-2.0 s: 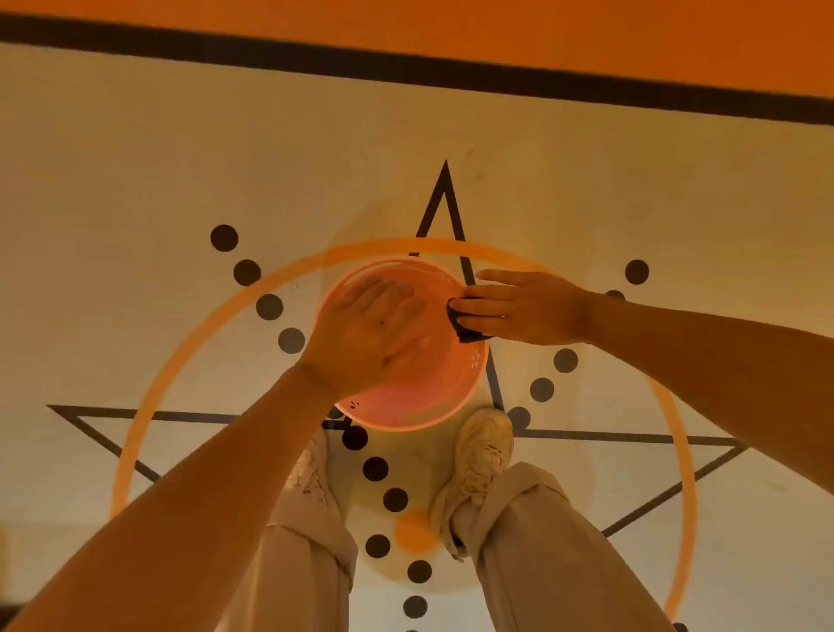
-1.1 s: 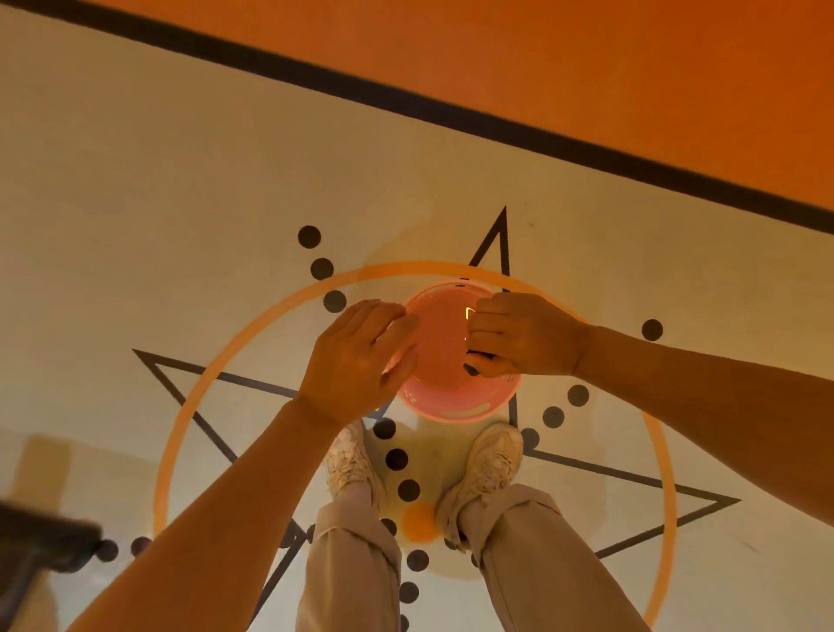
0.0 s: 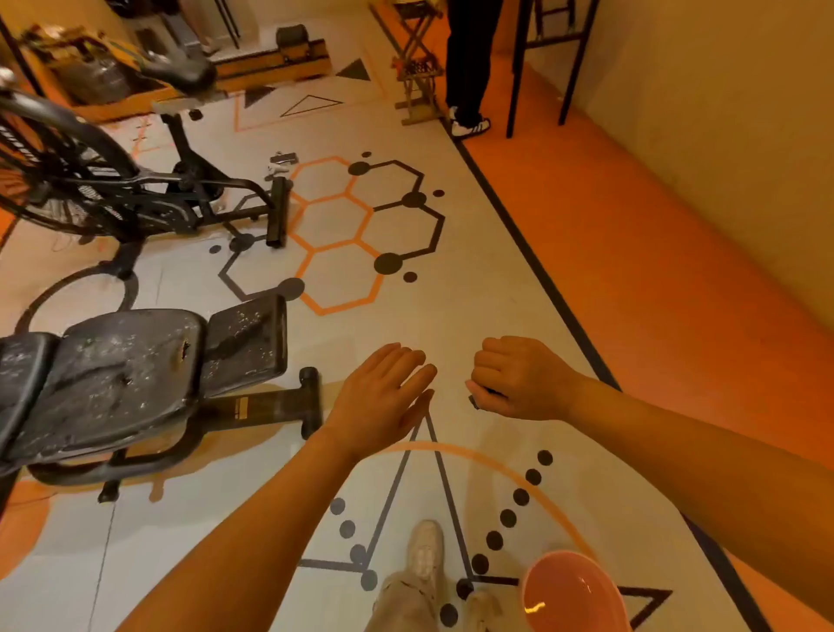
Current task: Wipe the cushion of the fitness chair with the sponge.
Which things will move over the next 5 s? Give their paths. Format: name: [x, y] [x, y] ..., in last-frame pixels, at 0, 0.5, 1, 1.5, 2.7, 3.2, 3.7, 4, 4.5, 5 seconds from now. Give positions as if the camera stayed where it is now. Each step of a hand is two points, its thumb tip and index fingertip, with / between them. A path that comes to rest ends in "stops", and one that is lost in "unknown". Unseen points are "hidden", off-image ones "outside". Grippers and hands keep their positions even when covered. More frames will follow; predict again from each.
small dark sponge: [474, 401] hidden hidden hidden outside outside outside outside outside outside
left hand: [431, 392]/[432, 369] [128, 501]/[128, 477] outside outside outside outside outside outside outside outside
right hand: [465, 374]/[482, 383] [154, 456]/[191, 446] outside outside outside outside outside outside outside outside

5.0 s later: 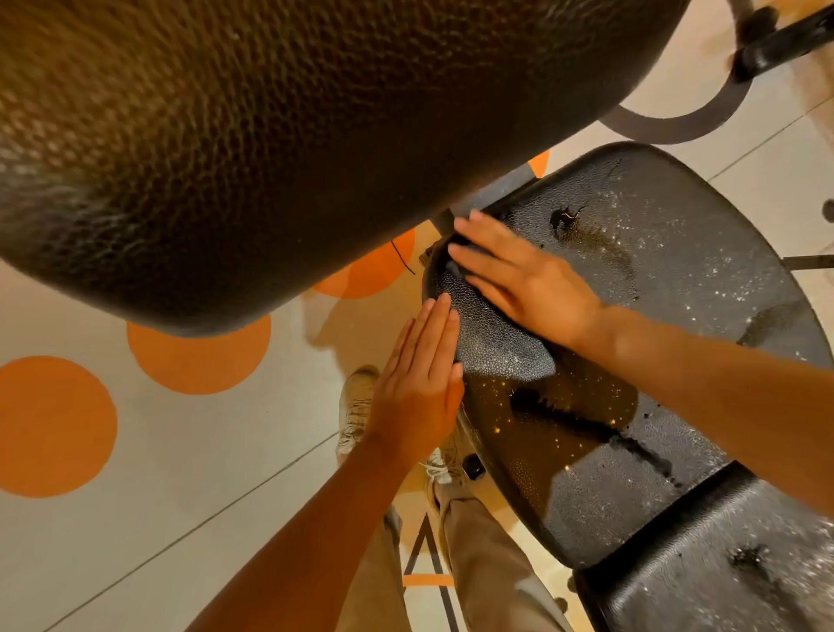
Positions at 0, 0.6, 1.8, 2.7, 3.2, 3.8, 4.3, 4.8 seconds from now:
small dark sponge: [465, 257] [507, 192] [521, 192] [578, 232] [580, 175] [609, 146] [574, 209] [575, 243]
left hand: [455, 354]/[447, 310] [458, 350]/[450, 303] [464, 329]/[450, 283] [505, 274]/[494, 236] [510, 272]/[499, 228] [509, 277]/[501, 229] [508, 281]/[499, 233] [506, 282]/[499, 237]
right hand: [473, 277]/[457, 247] [516, 203]/[502, 176] [522, 203]/[521, 183] [569, 268]/[580, 221] [569, 203]/[582, 164] [595, 171]/[604, 140] [574, 241]/[573, 203] [569, 270]/[570, 239]

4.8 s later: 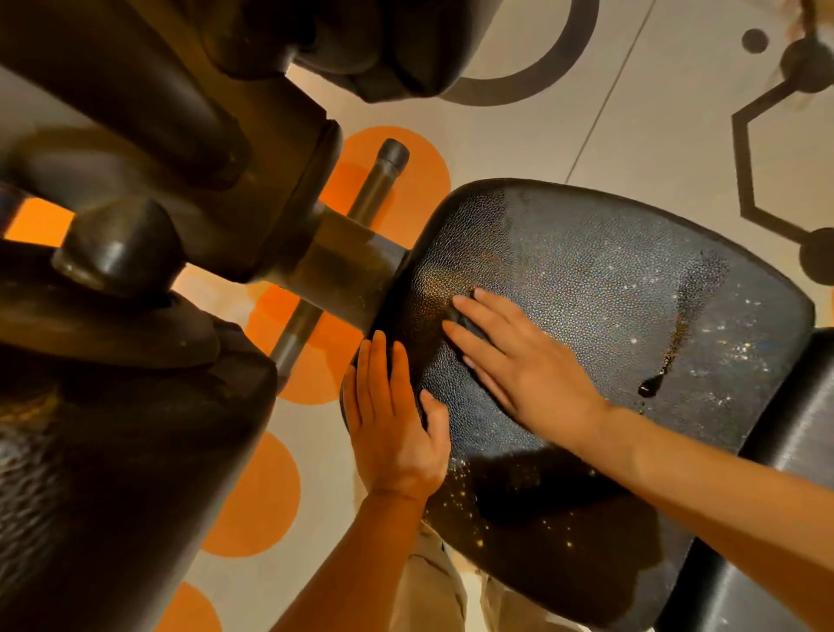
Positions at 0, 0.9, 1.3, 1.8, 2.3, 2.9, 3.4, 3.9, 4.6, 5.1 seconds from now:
small dark sponge: [459, 319] [530, 171] [505, 282] [530, 293] [574, 192] [587, 186] [588, 224] [565, 286] [593, 303] [594, 315]
left hand: [419, 387]/[393, 345] [419, 391]/[392, 344] [418, 391]/[391, 345] [417, 392]/[391, 344] [420, 391]/[397, 344] [417, 389]/[398, 343] [431, 391]/[423, 345] stops
right hand: [467, 350]/[453, 316] [526, 214]/[524, 166] [509, 323]/[501, 275] [512, 335]/[529, 286] [564, 236]/[568, 191] [567, 220]/[575, 175] [569, 260]/[573, 220] [554, 330]/[556, 282] [588, 348]/[592, 296] [586, 353]/[594, 307]

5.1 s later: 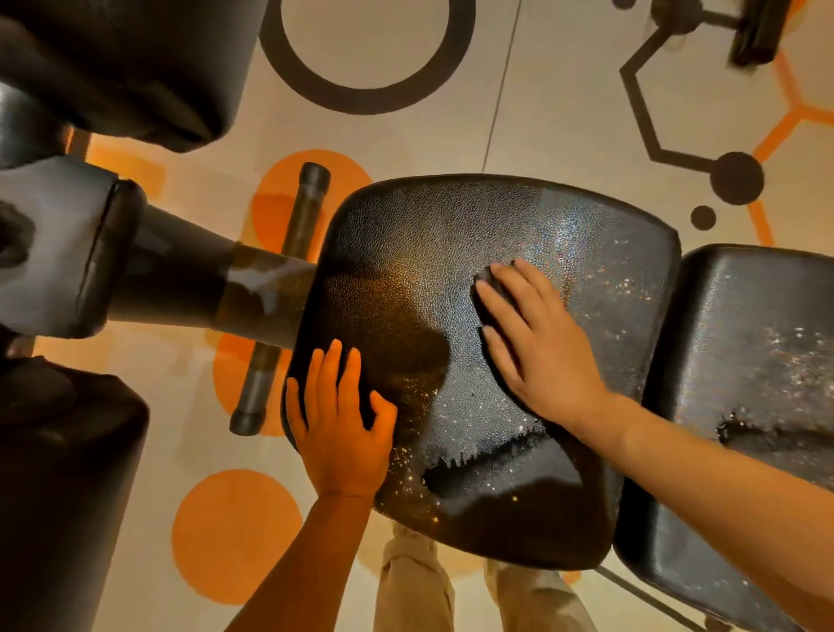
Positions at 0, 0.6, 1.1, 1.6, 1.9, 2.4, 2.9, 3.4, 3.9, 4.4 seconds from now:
small dark sponge: [487, 285] [532, 197] [570, 182] [478, 215] [653, 218] [615, 223] [627, 319] [621, 339] [644, 260] [624, 316]
left hand: [368, 389]/[347, 350] [432, 335]/[420, 289] stops
right hand: [488, 322]/[486, 279] [522, 221]/[521, 195] [555, 213]/[559, 179] [469, 253]/[465, 221] [624, 243]/[635, 208] [595, 250]/[600, 218] [597, 343]/[614, 307] [591, 363]/[611, 325] [614, 287]/[634, 251] [607, 339]/[611, 314]

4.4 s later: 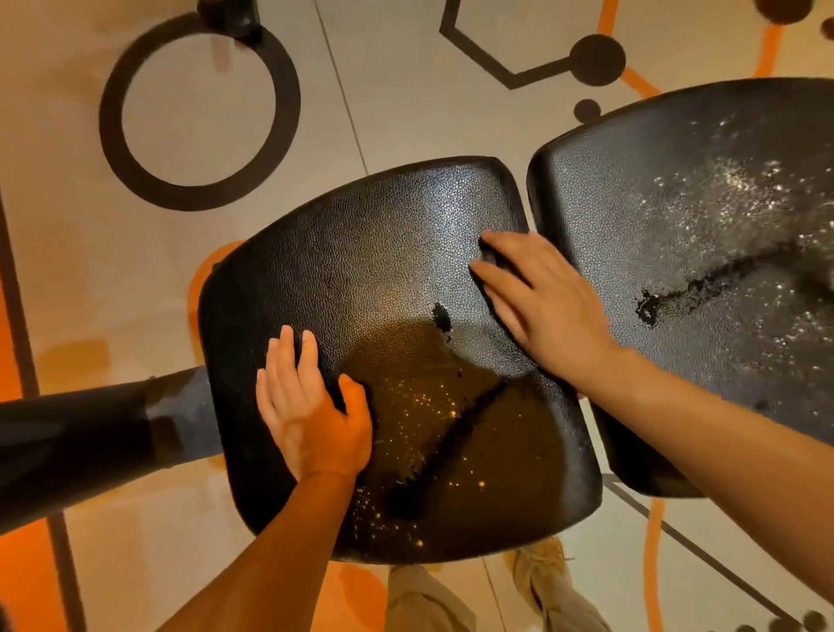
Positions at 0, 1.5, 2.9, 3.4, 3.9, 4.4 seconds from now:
small dark sponge: [491, 257] [512, 188] [528, 393] [532, 390] [515, 421] [454, 486]
right hand: [488, 286]/[481, 262] [508, 220]/[510, 182] [532, 443]/[509, 404] [529, 423]/[525, 379] [515, 457]/[505, 416] [466, 524]/[443, 492]

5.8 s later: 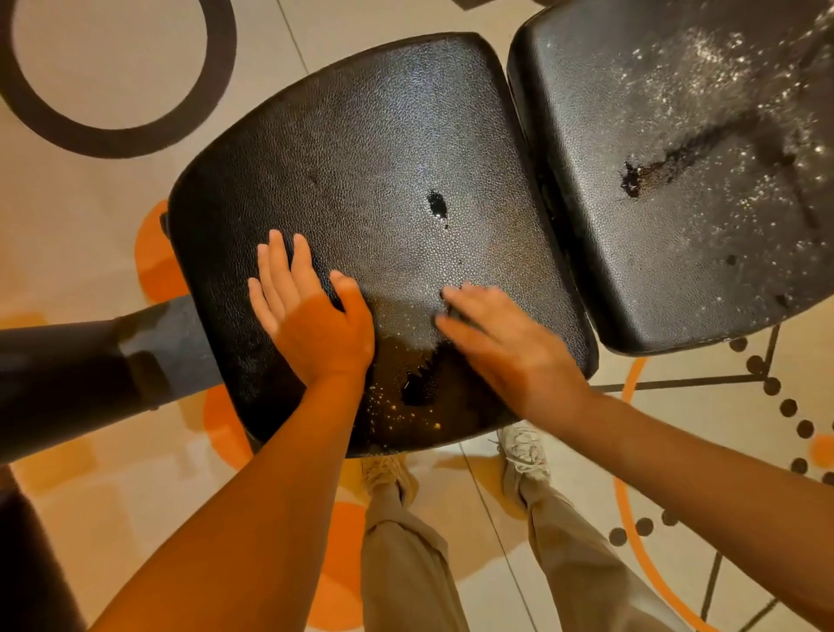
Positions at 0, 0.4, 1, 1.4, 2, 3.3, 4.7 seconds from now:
small dark sponge: [451, 313] [463, 162] [435, 238] [427, 69] [414, 192] [370, 164] [383, 323]
left hand: [329, 272]/[293, 238] [331, 270]/[293, 236] [331, 272]/[294, 237] [334, 273]/[293, 239] [335, 274]/[293, 238] [337, 274]/[298, 237] [326, 307]/[299, 267]
right hand: [459, 344]/[439, 312] [464, 196]/[454, 158] [445, 264]/[429, 232] [427, 116]/[421, 76] [423, 224]/[405, 192] [381, 201]/[364, 166] [401, 351]/[374, 327]

